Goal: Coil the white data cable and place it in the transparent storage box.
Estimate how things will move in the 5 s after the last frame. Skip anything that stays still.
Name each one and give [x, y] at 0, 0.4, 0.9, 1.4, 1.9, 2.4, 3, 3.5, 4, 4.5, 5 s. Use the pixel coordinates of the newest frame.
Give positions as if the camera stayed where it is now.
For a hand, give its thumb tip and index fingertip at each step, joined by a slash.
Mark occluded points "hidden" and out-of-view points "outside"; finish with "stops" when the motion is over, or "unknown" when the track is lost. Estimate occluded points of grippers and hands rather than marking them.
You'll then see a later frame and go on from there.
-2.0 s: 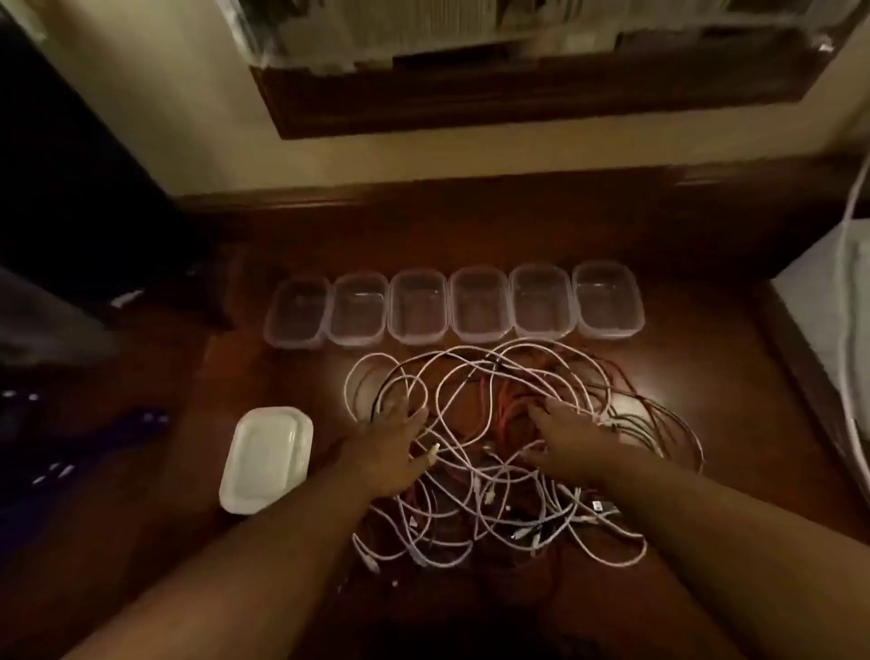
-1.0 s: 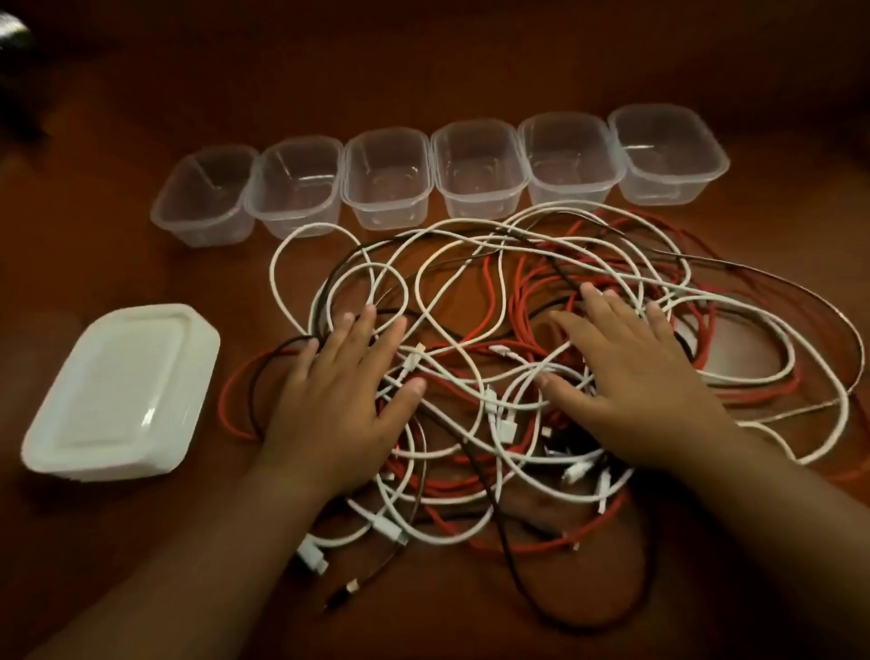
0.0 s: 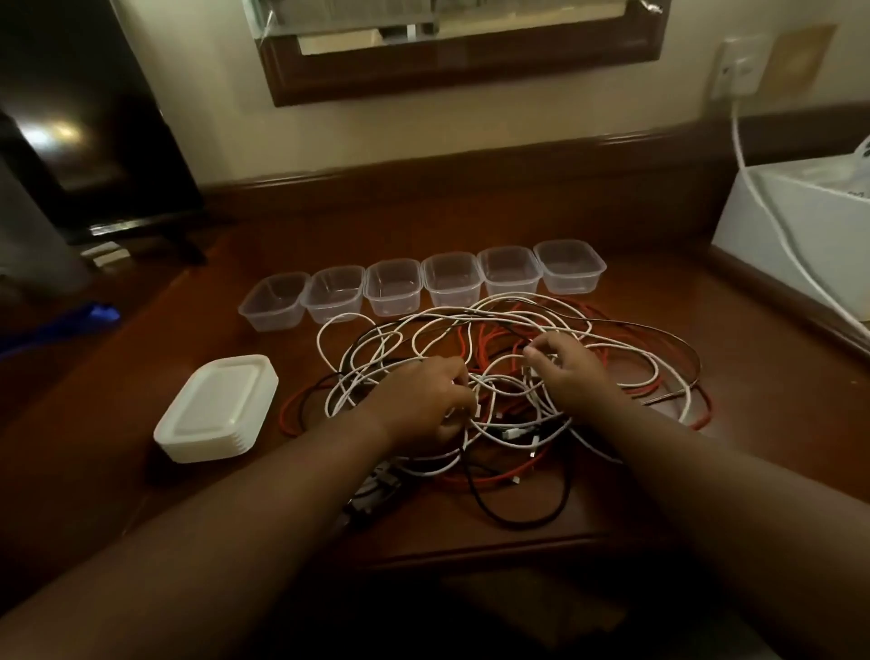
white data cable: [503, 378] [533, 337] [614, 266] [675, 252] [583, 278] [575, 250] [624, 217] [513, 272] [604, 177] [488, 233] [433, 456]
left hand: [468, 416]/[475, 408] [479, 331]/[493, 330] [513, 326]/[540, 314] [577, 329]/[572, 326] [559, 299]/[550, 295] [522, 319]/[510, 323] [496, 305]/[490, 305] [489, 243]/[481, 257] [449, 238]/[458, 265] [396, 173]/[446, 207] [440, 285]/[472, 271]
right hand: [524, 349]/[523, 355] [576, 323]/[578, 350] [618, 264]/[590, 290] [696, 198]/[657, 236] [570, 272]/[584, 301] [564, 258]/[579, 234] [654, 148]/[615, 160] [504, 302]/[525, 308] [601, 181]/[585, 194] [513, 346]/[536, 355] [476, 473]/[469, 454]

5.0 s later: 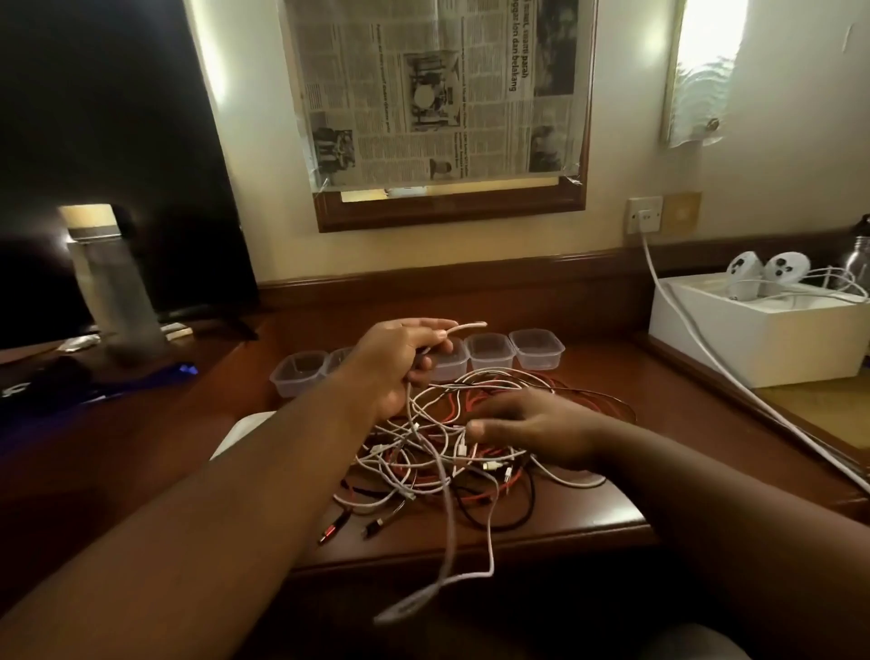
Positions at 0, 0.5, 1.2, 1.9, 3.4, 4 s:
white data cable: [432, 449] [394, 453] [482, 424] [440, 515] [415, 407] [450, 355]
left hand: [438, 341]/[457, 333] [441, 328]/[464, 326] [485, 421]/[505, 442] [454, 414]/[484, 462] [440, 390]/[431, 413] [441, 344]/[445, 341]
right hand: [458, 431]/[455, 435] [504, 331]/[509, 373] [488, 285]/[463, 300] [458, 305]/[456, 326] [442, 379]/[477, 396] [454, 338]/[491, 349]

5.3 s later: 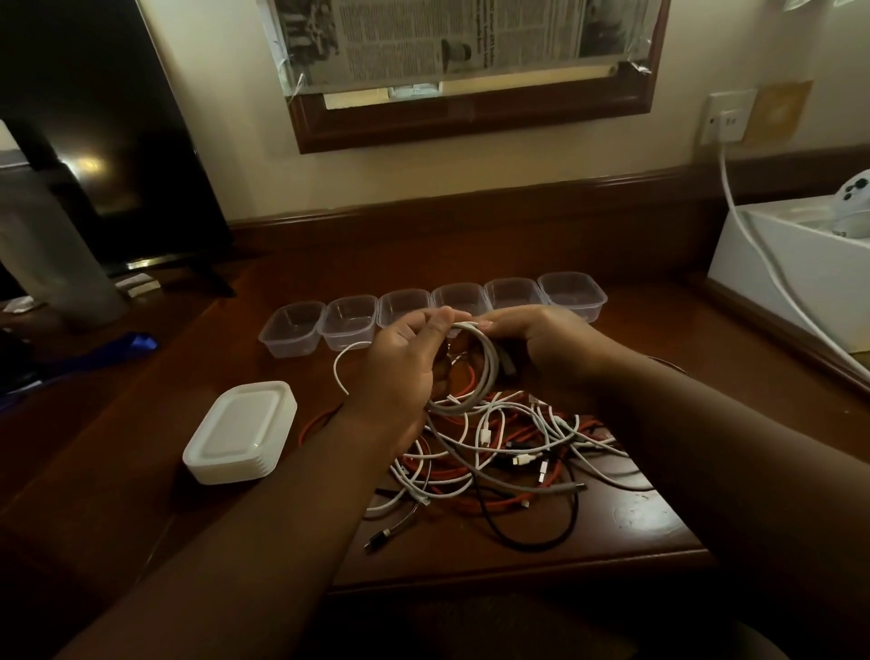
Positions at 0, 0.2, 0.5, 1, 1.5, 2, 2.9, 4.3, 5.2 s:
white data cable: [465, 367] [470, 366] [476, 350] [485, 322] [485, 324] [489, 354] [472, 362] [465, 351] [487, 328]
left hand: [444, 313]/[468, 318] [450, 307]/[470, 308] [449, 296]/[469, 300] [454, 328]/[461, 322] [441, 331]/[472, 327] [471, 351]/[490, 350] [432, 368]/[438, 351] [449, 349]/[460, 336] [458, 359]/[457, 360]
right hand: [477, 322]/[452, 344] [458, 318]/[448, 347] [478, 299]/[467, 334] [525, 269]/[538, 302] [520, 264]/[532, 307] [502, 317]/[512, 351] [482, 337]/[498, 344] [488, 337]/[479, 366] [508, 322]/[493, 341]

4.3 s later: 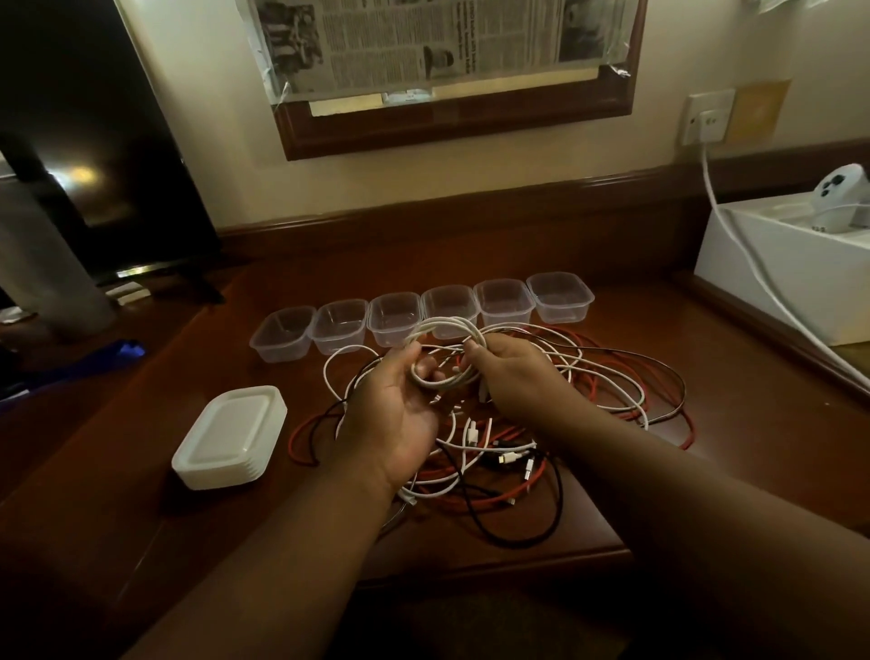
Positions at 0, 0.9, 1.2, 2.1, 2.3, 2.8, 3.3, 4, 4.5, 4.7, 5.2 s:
white data cable: [446, 351] [468, 328] [463, 327] [441, 346] [444, 348] [455, 343] [464, 350] [459, 374] [458, 361] [459, 361] [473, 362]
left hand: [430, 349]/[441, 336] [441, 360]/[440, 360] [439, 351]/[443, 348] [448, 376]/[436, 336] [441, 385]/[443, 334] [463, 373]/[452, 320] [475, 375]/[471, 373] [483, 386]/[453, 398] [474, 379]/[450, 382] [482, 374]/[461, 366] [502, 389]/[466, 325]
right hand: [469, 337]/[461, 366] [489, 323]/[474, 341] [464, 342]/[460, 351] [464, 351]/[450, 370] [467, 352]/[455, 365] [478, 347]/[465, 363] [476, 344]/[465, 358] [476, 362]/[476, 388] [478, 364]/[468, 369] [480, 363]/[469, 355] [480, 360]/[474, 332]

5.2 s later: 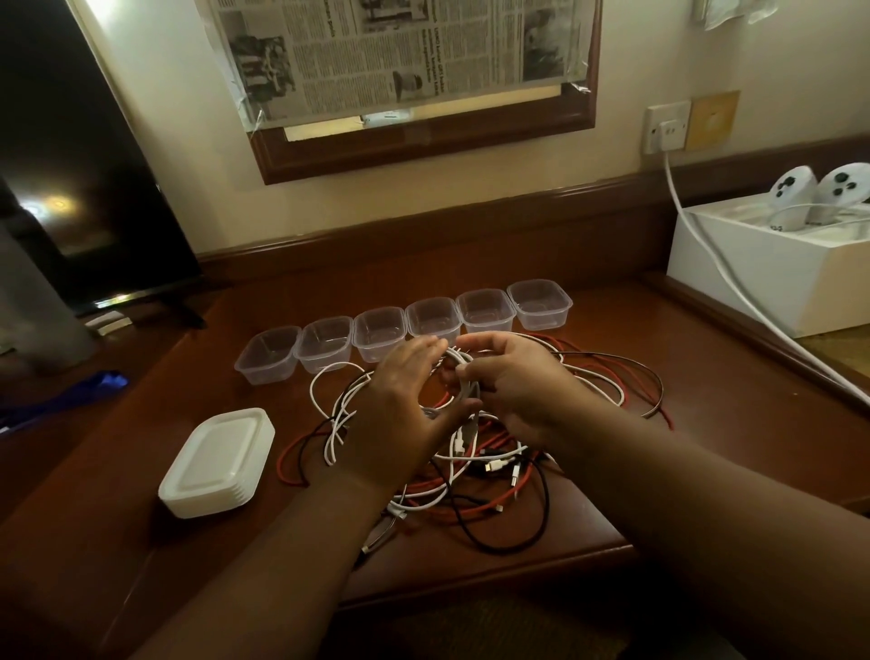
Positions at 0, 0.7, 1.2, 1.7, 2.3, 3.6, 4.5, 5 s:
white data cable: [453, 374] [449, 374] [420, 346] [368, 316] [383, 329] stops
white data cable: hidden hidden hidden hidden hidden [415, 304] [448, 257] [579, 229]
left hand: [481, 399]/[444, 338] [418, 362]/[424, 350] [401, 335]/[407, 325] [345, 311]/[346, 309] [364, 315]/[368, 315] [378, 310]/[378, 311] [401, 303]/[432, 309] [473, 345]/[474, 357]
right hand: [459, 371]/[453, 344] [463, 356]/[450, 334] [433, 337]/[423, 321] [410, 326]/[410, 326] [426, 361]/[430, 363] [441, 318]/[434, 338] [428, 263]/[408, 296] [569, 204]/[541, 236]

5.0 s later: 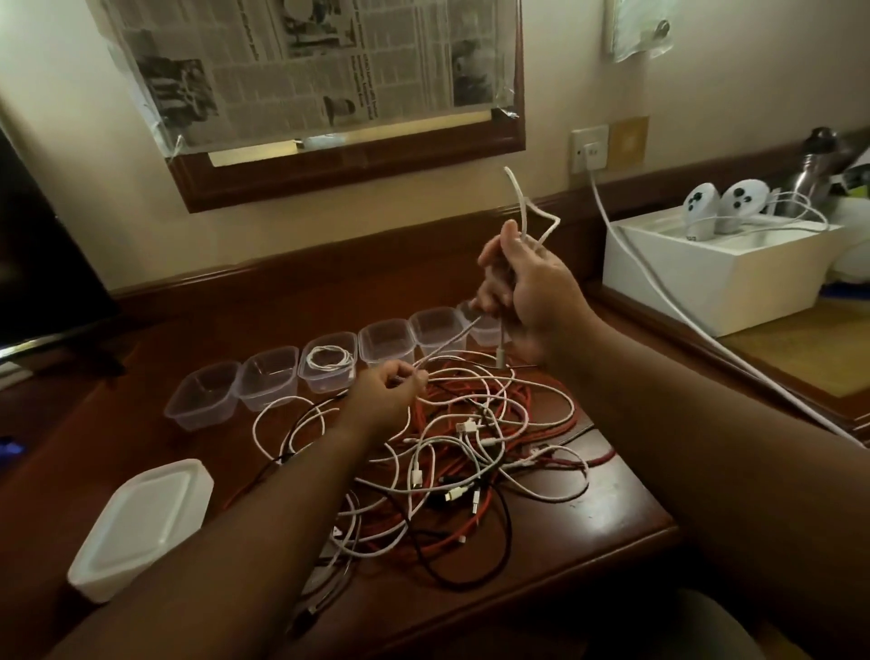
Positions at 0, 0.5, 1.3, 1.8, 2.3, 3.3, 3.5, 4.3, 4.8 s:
white data cable: [517, 252] [455, 304] [414, 405] [343, 606] [336, 608] [411, 369] [428, 380] [418, 314] [373, 394]
left hand: [423, 372]/[425, 384] [415, 306]/[429, 310] [356, 370]/[363, 361] [294, 357]/[323, 344] [297, 337]/[363, 308] [390, 376]/[408, 385] [427, 395]/[452, 400] [409, 428]/[432, 419] [361, 405]/[381, 399]
right hand: [505, 228]/[480, 262] [424, 391]/[427, 385] [424, 413]/[456, 463] [378, 401]/[398, 425] [282, 453]/[281, 453] [420, 348]/[440, 402] [439, 273]/[384, 290] [376, 335]/[381, 366] [411, 288]/[406, 364]

